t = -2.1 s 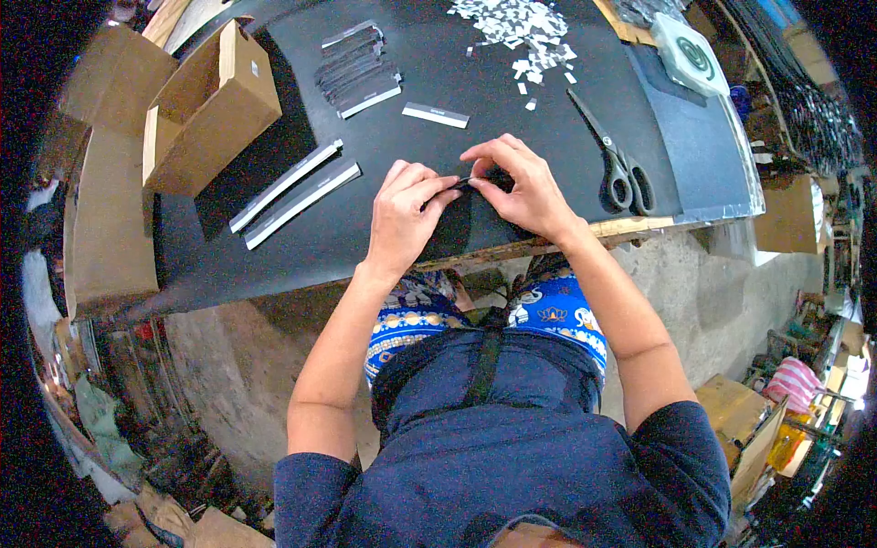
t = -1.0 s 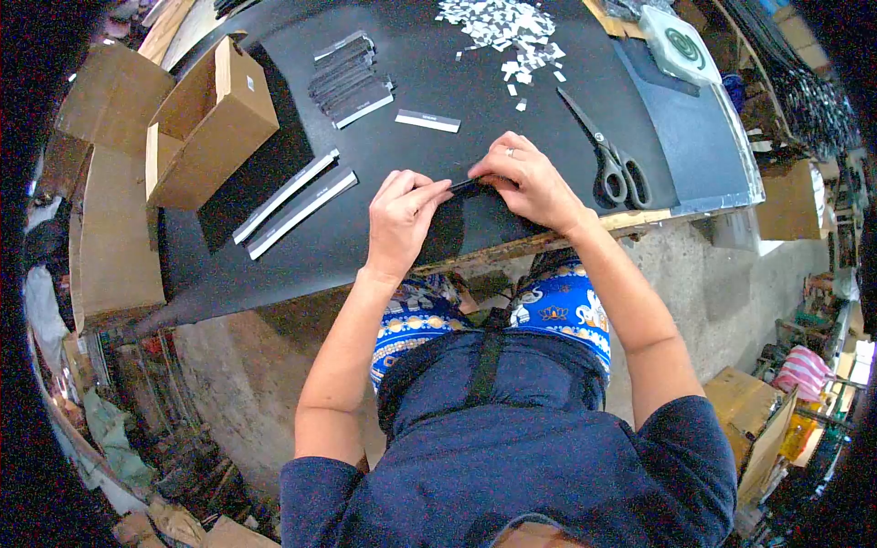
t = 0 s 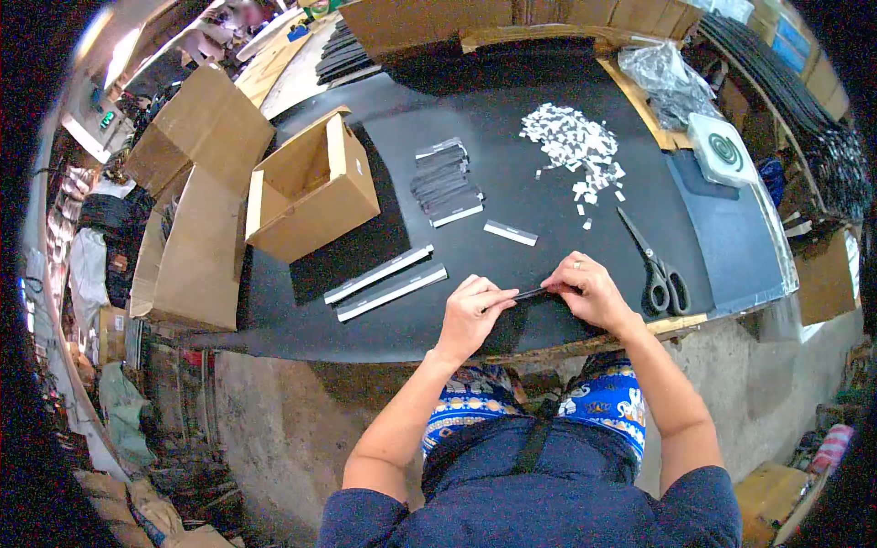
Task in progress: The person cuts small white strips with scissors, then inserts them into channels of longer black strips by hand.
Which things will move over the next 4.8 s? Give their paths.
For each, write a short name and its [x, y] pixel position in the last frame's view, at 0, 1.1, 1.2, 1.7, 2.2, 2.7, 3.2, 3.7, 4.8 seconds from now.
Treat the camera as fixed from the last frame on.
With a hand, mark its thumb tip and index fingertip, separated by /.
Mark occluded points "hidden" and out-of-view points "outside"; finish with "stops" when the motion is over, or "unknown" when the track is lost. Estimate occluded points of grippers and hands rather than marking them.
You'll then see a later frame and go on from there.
black-handled scissors: [655, 267] [655, 267] [655, 267] [655, 267] [651, 259] [656, 272] [610, 306] [600, 299] [604, 299]
bunch of short black-and-white strips: [529, 293] [552, 314] [551, 312] [554, 311] [542, 278] [549, 268] [555, 266] [561, 275] hidden
left hand: [513, 304]/[515, 291] [544, 308]/[544, 308] [542, 307]/[543, 307] [545, 308]/[545, 306] [538, 269]/[540, 272] [546, 262]/[548, 264] [551, 259]/[553, 262] [559, 265]/[561, 268] unknown
right hand: [557, 289]/[550, 284] [560, 317]/[556, 292] [562, 322]/[556, 289] [566, 322]/[556, 299] [655, 293]/[668, 267] [667, 300]/[676, 279] [607, 333]/[612, 321] [594, 324]/[600, 316] [599, 325]/[606, 314]

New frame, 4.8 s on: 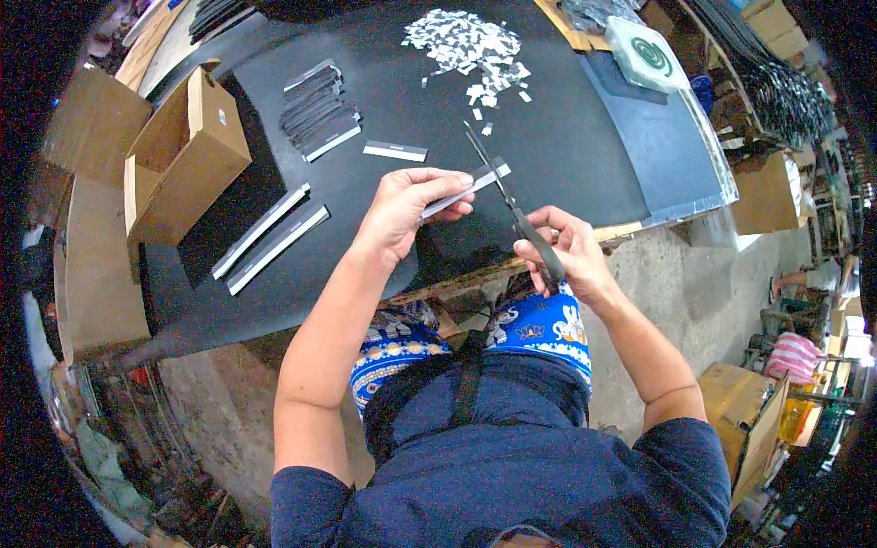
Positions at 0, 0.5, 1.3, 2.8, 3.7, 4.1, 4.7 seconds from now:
black-handled scissors: [517, 214] [540, 188] [550, 158] [518, 249] [518, 247] [518, 246] [541, 228]
bunch of short black-and-white strips: hidden [471, 206] [481, 179] [448, 250] [450, 249] [459, 238] [473, 222]
right hand: [514, 246]/[521, 231] [528, 234]/[536, 209] [517, 192]/[538, 166] [521, 298]/[527, 269] [519, 300]/[528, 266] [520, 298]/[529, 266] [541, 270]/[552, 248]

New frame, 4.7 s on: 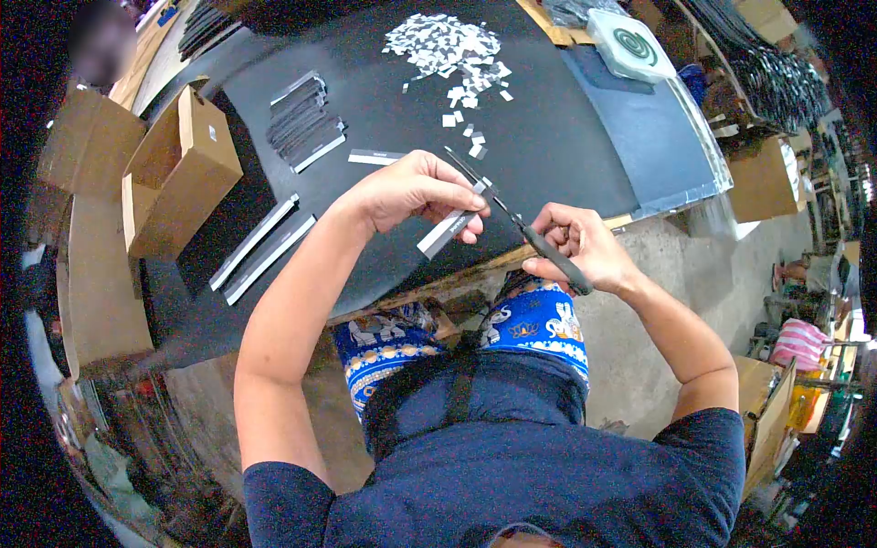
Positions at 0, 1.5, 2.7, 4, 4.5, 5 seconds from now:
black-handled scissors: [522, 226] [588, 154] stops
bunch of short black-and-white strips: [452, 223] [475, 202] [389, 157] [324, 142] [321, 152] [321, 152]
short black-and-white strip: [377, 158] [377, 158] [388, 162] [324, 146] hidden hidden
short black-and-white template strip: hidden [501, 193] [459, 245] [457, 243] [480, 217] [551, 161]
left hand: [477, 202]/[480, 211] [478, 180]/[474, 185] [381, 170]/[378, 149] [328, 154]/[313, 150] [294, 210]/[283, 203] [284, 250]/[275, 228]
right hand: [523, 268]/[535, 246] [511, 193]/[514, 185] [458, 230]/[460, 221] [456, 229]/[457, 222] [483, 211]/[482, 201] [557, 154]/[561, 141]

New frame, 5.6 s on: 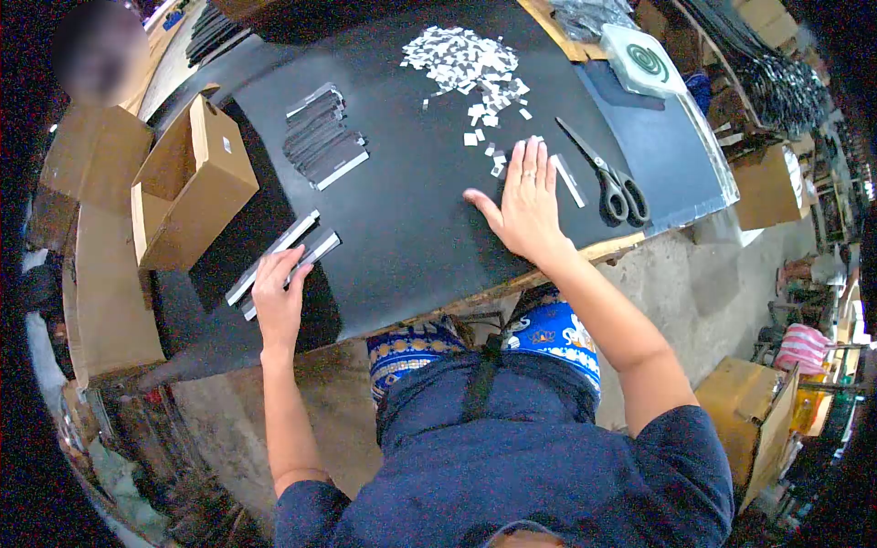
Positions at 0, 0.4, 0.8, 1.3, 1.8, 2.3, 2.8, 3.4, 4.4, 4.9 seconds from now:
bunch of long black-and-white strips: [293, 273] [268, 284] [264, 286] [268, 281] [282, 289] [425, 254] [453, 254] [447, 253] [465, 238] [480, 237]
left hand: [305, 268]/[300, 248] [305, 268]/[297, 249] [301, 265]/[293, 248] [300, 264]/[294, 245] [325, 268]/[320, 244] [445, 244]/[447, 220] [452, 246]/[456, 227] [454, 245]/[456, 227] [443, 236]/[447, 220] [455, 232]/[458, 220]
right hand: [467, 195]/[525, 146] [450, 103]/[503, 72] [458, 139]/[488, 97] [479, 202]/[492, 159] [440, 233]/[437, 200] [494, 217]/[481, 209] [505, 243]/[512, 175] [505, 245]/[504, 175] [503, 215]/[497, 213] [510, 214]/[506, 207]

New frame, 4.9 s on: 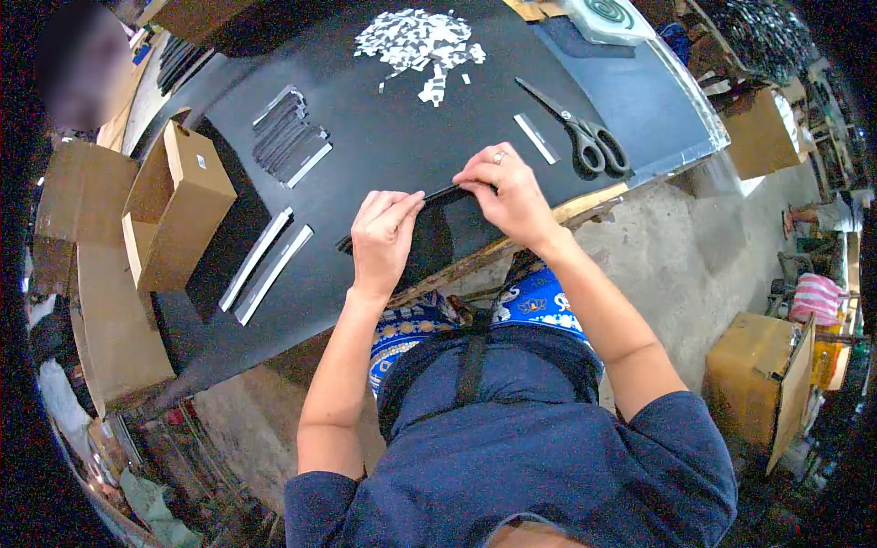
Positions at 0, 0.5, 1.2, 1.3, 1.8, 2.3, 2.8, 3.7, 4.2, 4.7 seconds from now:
short black-and-white template strip: [536, 138] [532, 137] [532, 134] [534, 136] [519, 136] [452, 216] [447, 195] [441, 195] stops
bunch of long black-and-white strips: [417, 203] [407, 206] [402, 213] [399, 214] [406, 210] stops
right hand: [471, 180]/[465, 173] [536, 150]/[548, 137] [534, 141]/[547, 131] [533, 141]/[547, 132] [531, 136]/[533, 129] [474, 208]/[465, 205] [461, 197]/[457, 193] [452, 196]/[454, 190] stops

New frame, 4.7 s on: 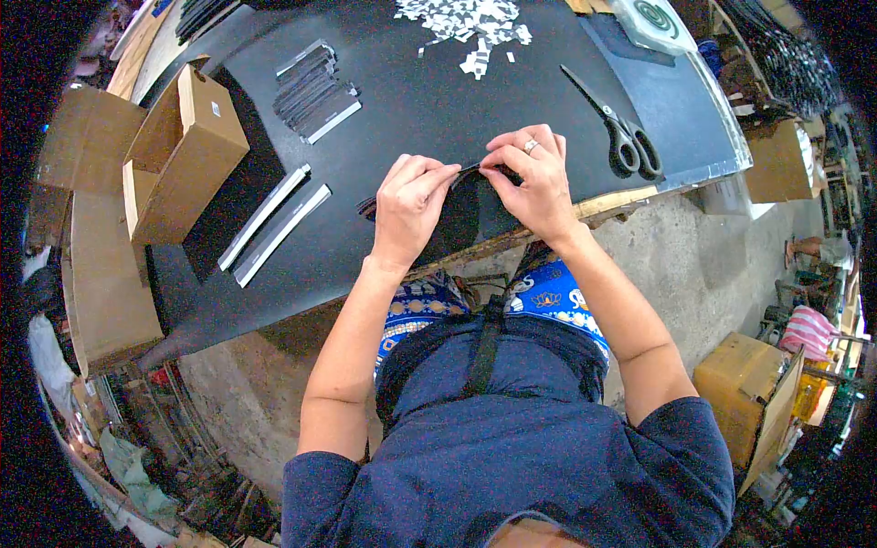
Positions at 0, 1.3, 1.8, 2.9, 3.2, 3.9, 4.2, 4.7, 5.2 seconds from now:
black-handled scissors: [617, 125] [617, 125] [617, 125] [617, 125] [611, 116] [601, 133] [548, 174] [532, 167] [530, 162]
left hand: [450, 179]/[455, 167] [463, 175]/[466, 164] [461, 171]/[466, 160] [474, 156]/[475, 161] [465, 139]/[468, 147] [463, 131]/[466, 136] [470, 130]/[473, 136] [475, 132]/[478, 137] [476, 133]/[481, 138]
right hand: [491, 169]/[494, 163] [494, 165]/[475, 124] [506, 159]/[494, 116] [567, 135]/[571, 105] [622, 151]/[630, 122] [601, 165]/[601, 140] [546, 214]/[550, 185] [530, 199]/[531, 178] [528, 196]/[532, 176]

